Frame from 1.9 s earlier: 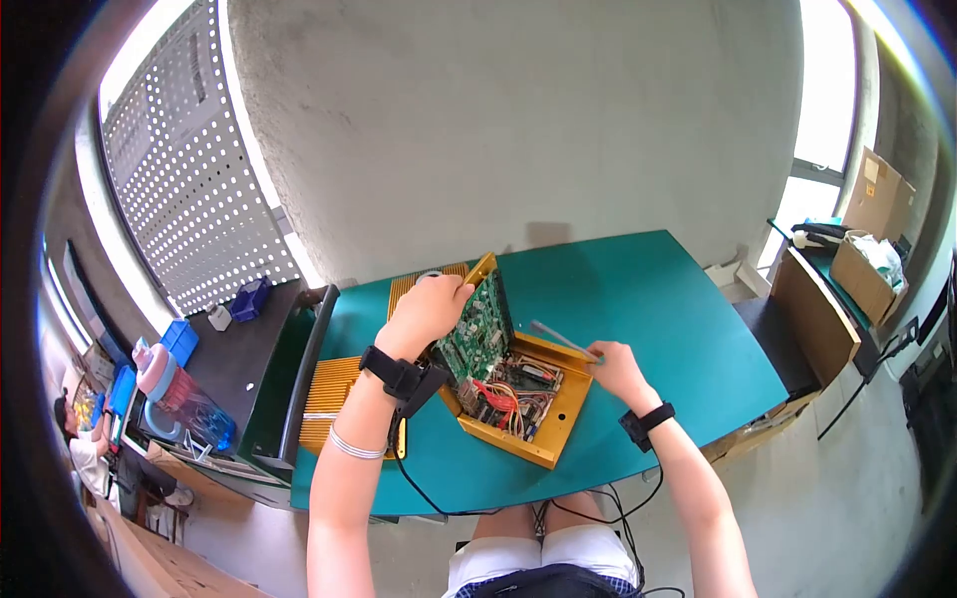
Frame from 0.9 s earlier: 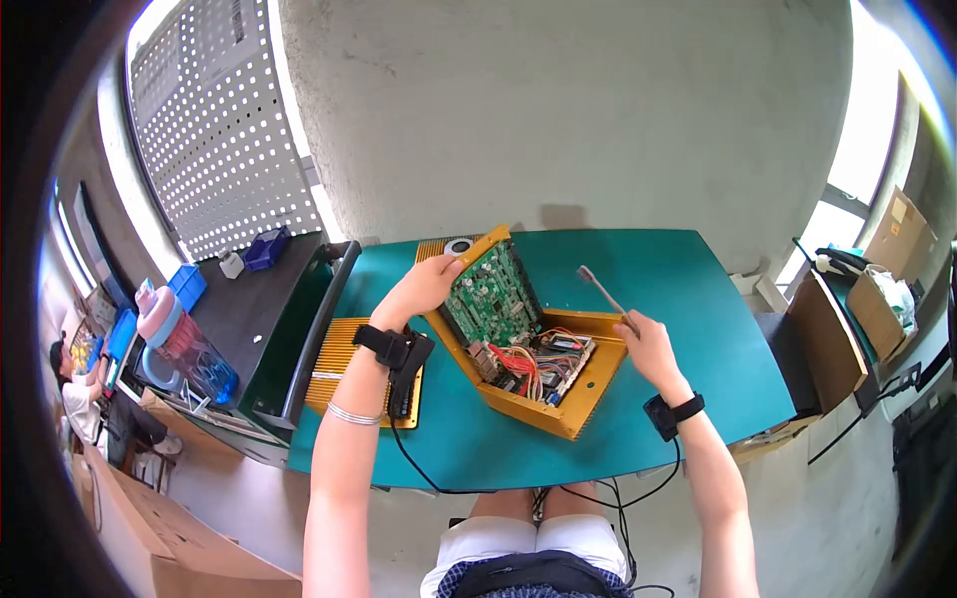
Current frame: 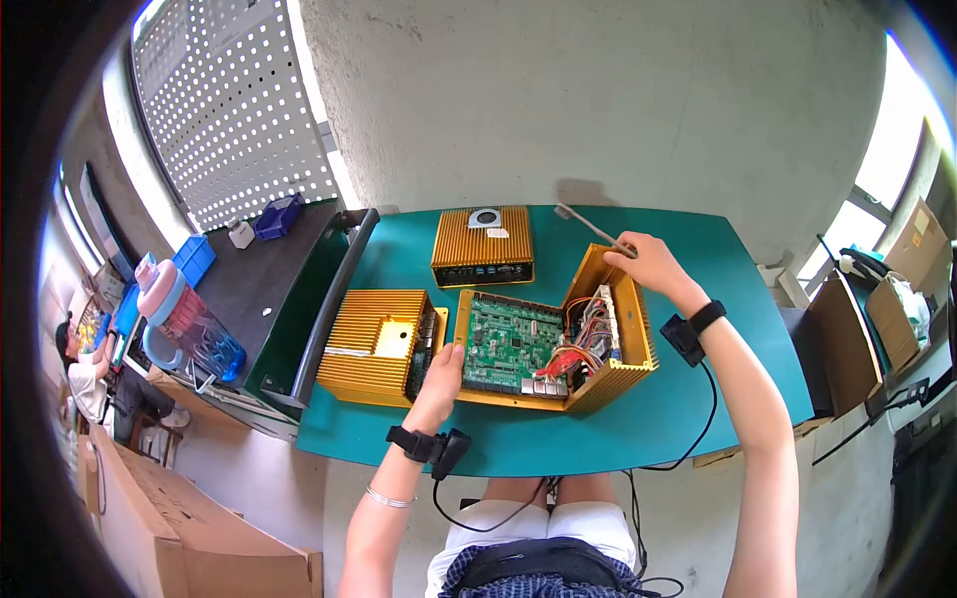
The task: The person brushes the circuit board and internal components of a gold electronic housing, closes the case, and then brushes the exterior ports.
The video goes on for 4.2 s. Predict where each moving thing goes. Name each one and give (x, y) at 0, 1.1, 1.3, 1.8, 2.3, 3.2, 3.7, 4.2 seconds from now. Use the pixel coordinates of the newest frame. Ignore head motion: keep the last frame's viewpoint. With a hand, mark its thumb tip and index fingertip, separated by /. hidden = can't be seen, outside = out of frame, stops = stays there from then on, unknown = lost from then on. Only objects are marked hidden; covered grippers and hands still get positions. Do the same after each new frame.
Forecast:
gold electronic housing with green circuit board and wires: (556, 344) (544, 355) (544, 355) (550, 358) (563, 355) (559, 331) (552, 319) (551, 312)
gray toothbrush: (595, 229) (611, 302) (602, 307) (607, 301) (612, 267) (578, 228) (574, 209) (586, 205)
left hand: (458, 345)/(467, 345) (485, 373)/(456, 372) (488, 376)/(456, 376) (492, 394)/(466, 412) (531, 462)/(510, 463) (550, 435)/(552, 426) (531, 343)/(522, 339) (495, 232)/(483, 222)
right hand: (606, 257)/(621, 255) (636, 339)/(640, 300) (638, 337)/(638, 299) (645, 320)/(634, 284) (642, 278)/(616, 252) (599, 245)/(588, 234) (590, 228)/(585, 222) (615, 235)/(613, 229)

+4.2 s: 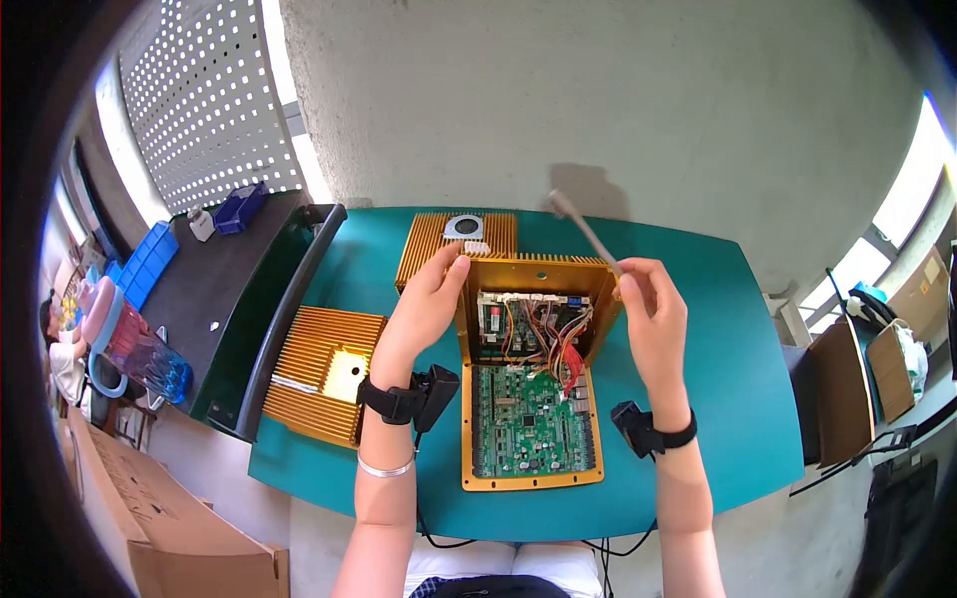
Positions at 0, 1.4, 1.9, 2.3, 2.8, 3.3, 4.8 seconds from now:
gold electronic housing with green circuit board and wires: (529, 369) (515, 366) stops
gray toothbrush: (589, 235) (517, 326) (534, 306) (528, 339) (518, 325) (531, 308) (516, 324)
left hand: (467, 259)/(456, 241) (478, 264)/(484, 250) stops
right hand: (622, 280)/(620, 270) (542, 326)/(539, 321) (568, 307)/(559, 299) (554, 339)/(547, 336) (551, 324)/(542, 313) (544, 318)/(541, 287) (521, 324)/(519, 312)

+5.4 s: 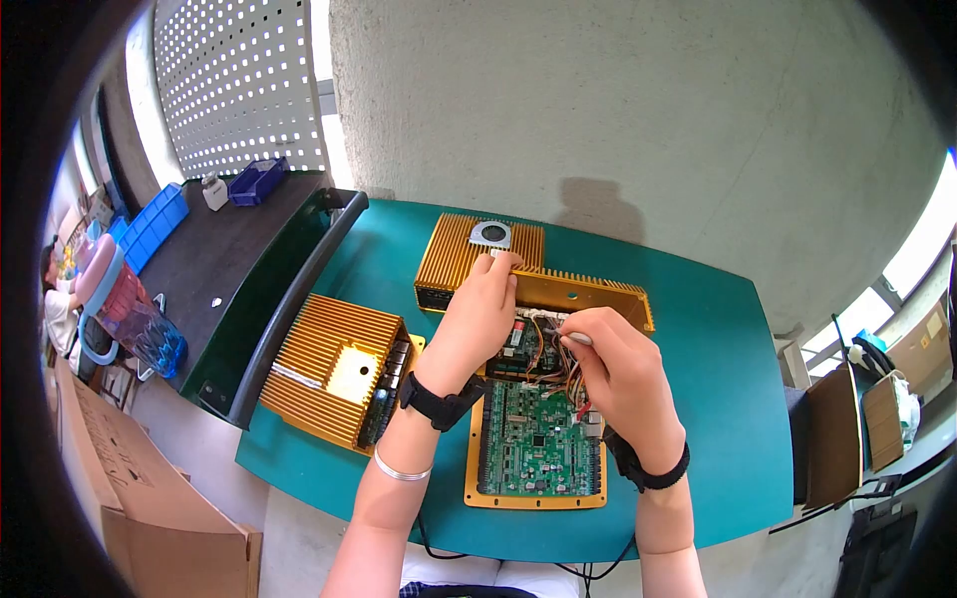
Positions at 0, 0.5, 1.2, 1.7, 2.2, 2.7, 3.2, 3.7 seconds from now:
gray toothbrush: (571, 339) (559, 336) (565, 341) (556, 340) (584, 318) (598, 306) (660, 306) (630, 306)
right hand: (571, 343)/(572, 329) (562, 339)/(561, 328) (567, 348)/(568, 334) (557, 347)/(555, 332) (595, 320)/(599, 309) (635, 297)/(637, 286) (691, 287)/(690, 287) (659, 287)/(656, 290)

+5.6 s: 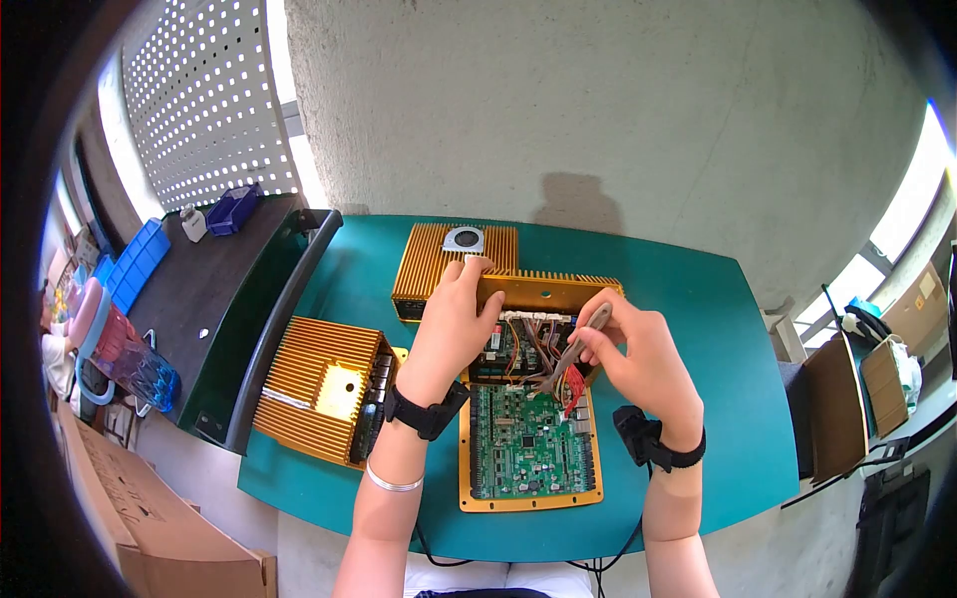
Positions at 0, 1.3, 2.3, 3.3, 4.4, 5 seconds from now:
gray toothbrush: (574, 348) (583, 330) (617, 301) (612, 308) (610, 321) (580, 366)
right hand: (584, 332)/(589, 327) (592, 315)/(596, 313) (647, 280)/(645, 281) (641, 281)/(640, 280) (630, 295)/(633, 295) (585, 346)/(588, 342)

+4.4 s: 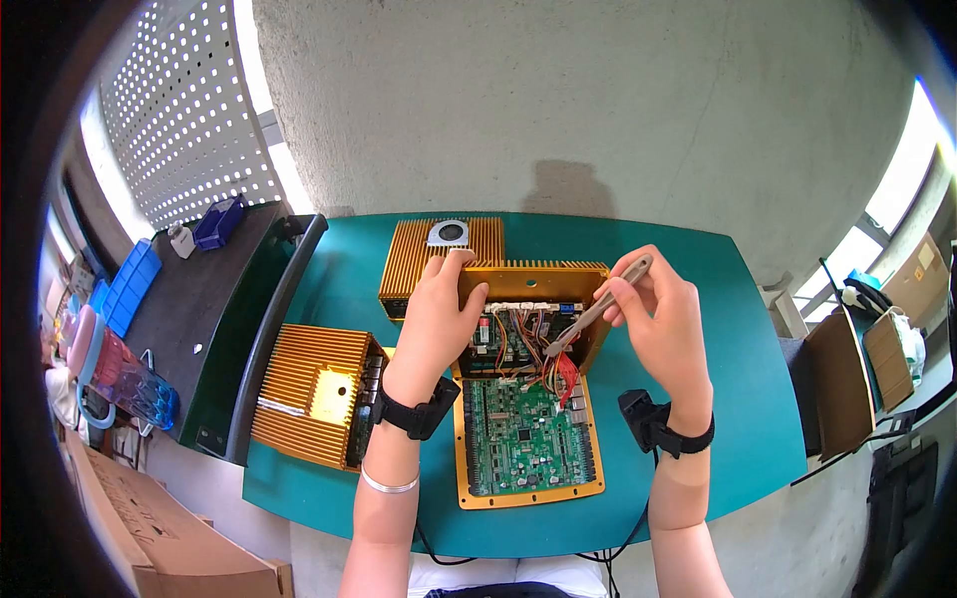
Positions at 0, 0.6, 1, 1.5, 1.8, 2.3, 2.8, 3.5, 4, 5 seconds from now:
gray toothbrush: (597, 308) (567, 357) (608, 321) (606, 330) (604, 339) (586, 313) (631, 303) (589, 315) (587, 310) (636, 304)
right hand: (615, 279)/(619, 279) (571, 335)/(574, 331) (622, 301)/(622, 300) (624, 296)/(625, 298) (615, 313)/(616, 313) (599, 292)/(597, 290) (645, 290)/(648, 287) (592, 312)/(592, 301) (596, 303)/(598, 297) (657, 278)/(673, 246)

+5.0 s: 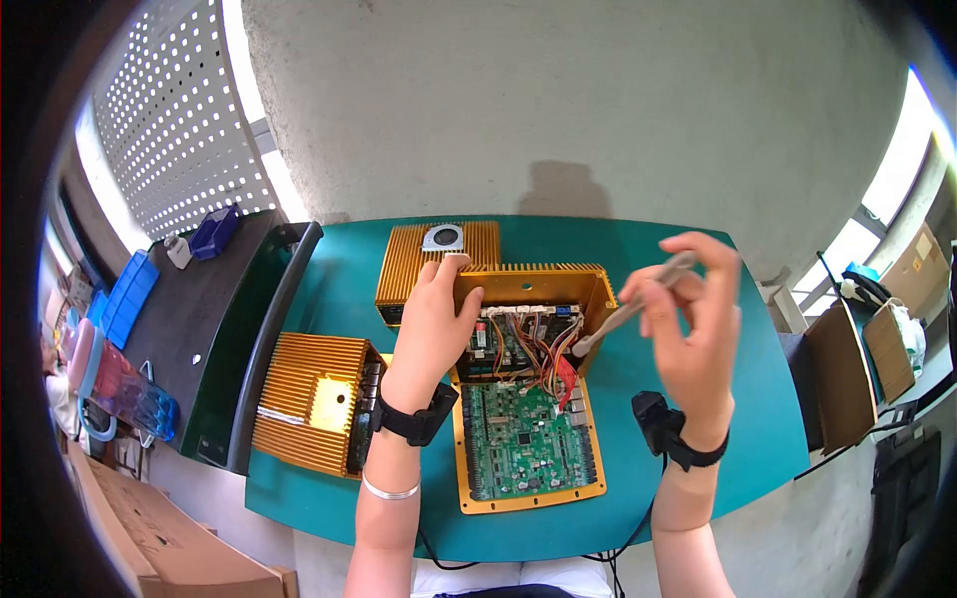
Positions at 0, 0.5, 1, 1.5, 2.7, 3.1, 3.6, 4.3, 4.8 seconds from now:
gray toothbrush: (631, 306) (588, 304) (587, 301) (593, 296) (596, 275) (581, 282) (685, 246) (546, 285) (559, 284)
left hand: (476, 292)/(465, 262) (476, 291)/(466, 262) (475, 291)/(465, 262) (475, 291)/(464, 263) (454, 286)/(465, 264) stops
right hand: (652, 279)/(668, 246) (589, 292)/(582, 254) (590, 283)/(589, 255) (604, 282)/(601, 252) (625, 265)/(636, 253) (611, 264)/(618, 255) (734, 241)/(737, 235) (577, 263)/(589, 268) (591, 261)/(606, 262)

